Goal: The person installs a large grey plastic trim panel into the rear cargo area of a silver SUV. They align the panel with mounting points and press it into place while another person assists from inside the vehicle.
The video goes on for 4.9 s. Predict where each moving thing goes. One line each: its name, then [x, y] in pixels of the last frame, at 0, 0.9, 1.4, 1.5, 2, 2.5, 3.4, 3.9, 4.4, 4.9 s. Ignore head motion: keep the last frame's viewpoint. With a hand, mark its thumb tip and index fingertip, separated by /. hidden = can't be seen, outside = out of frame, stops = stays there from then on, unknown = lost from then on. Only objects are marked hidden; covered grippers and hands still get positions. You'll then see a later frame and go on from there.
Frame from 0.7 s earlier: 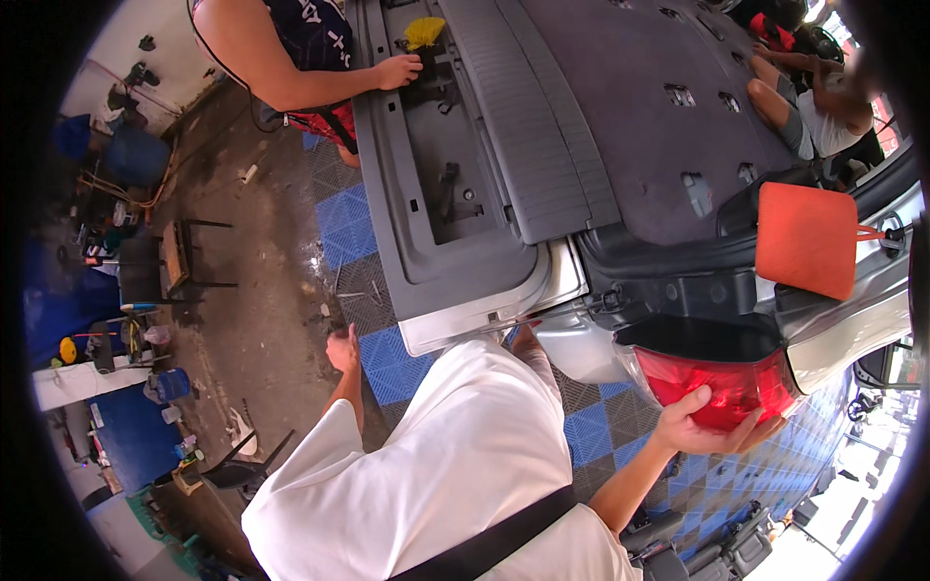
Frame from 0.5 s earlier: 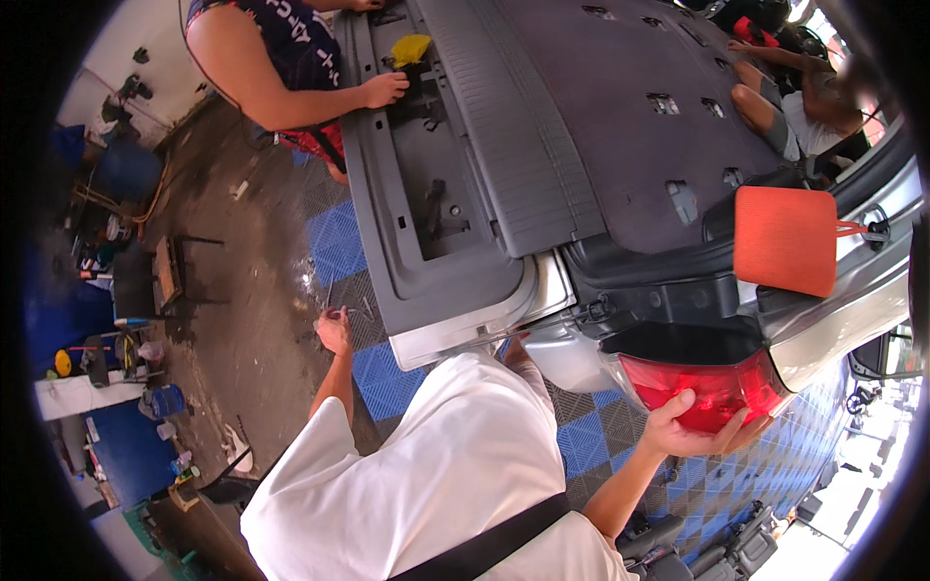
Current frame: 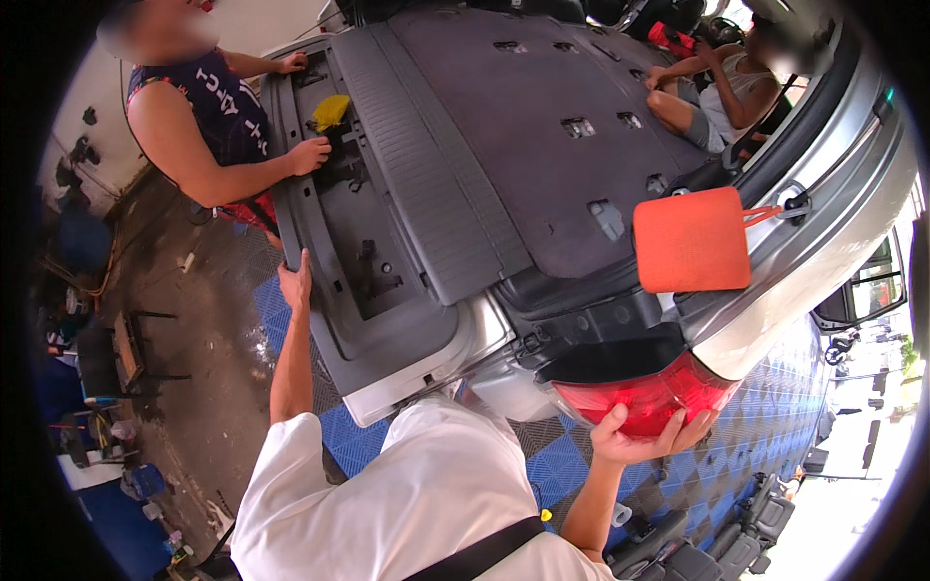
left hand: [306, 252]/[282, 263] [316, 250]/[293, 268] [317, 250]/[294, 269] [317, 250]/[294, 269] [317, 249]/[294, 268] [319, 250]/[294, 269] [320, 250]/[293, 266] [326, 250]/[300, 266] [335, 250]/[303, 263] [211, 304]/[210, 309]
right hand: [623, 405]/[686, 407] [627, 413]/[688, 415] [631, 412]/[690, 415] [632, 410]/[690, 414] [631, 410]/[692, 414] [628, 409]/[692, 412] [635, 407]/[698, 409] [651, 395]/[704, 398] [514, 371]/[542, 367] [335, 202]/[346, 200]

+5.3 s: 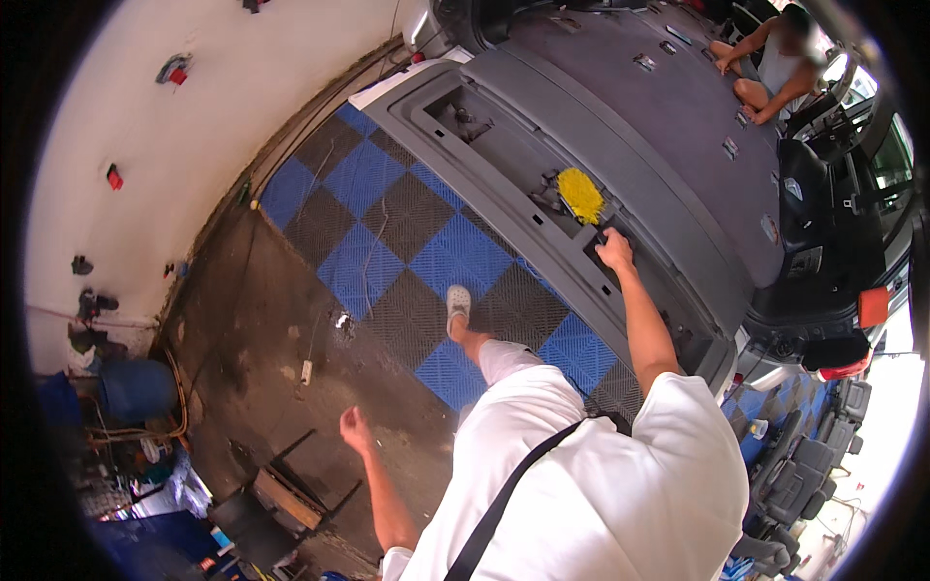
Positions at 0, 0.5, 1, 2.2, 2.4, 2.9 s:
yellow-bristled scrub brush with black handle: [583, 199] [597, 206] [611, 200] [533, 23] [538, 7] [560, 14]
left hand: [354, 408]/[354, 409] [480, 185]/[480, 180] [518, 195]/[530, 186] [438, 88]/[414, 74] stops
right hand: [597, 245]/[605, 229] [621, 273]/[633, 264] [561, 283]/[548, 289] [564, 71]/[566, 52] [559, 24]/[555, 15] [581, 30]/[584, 28]

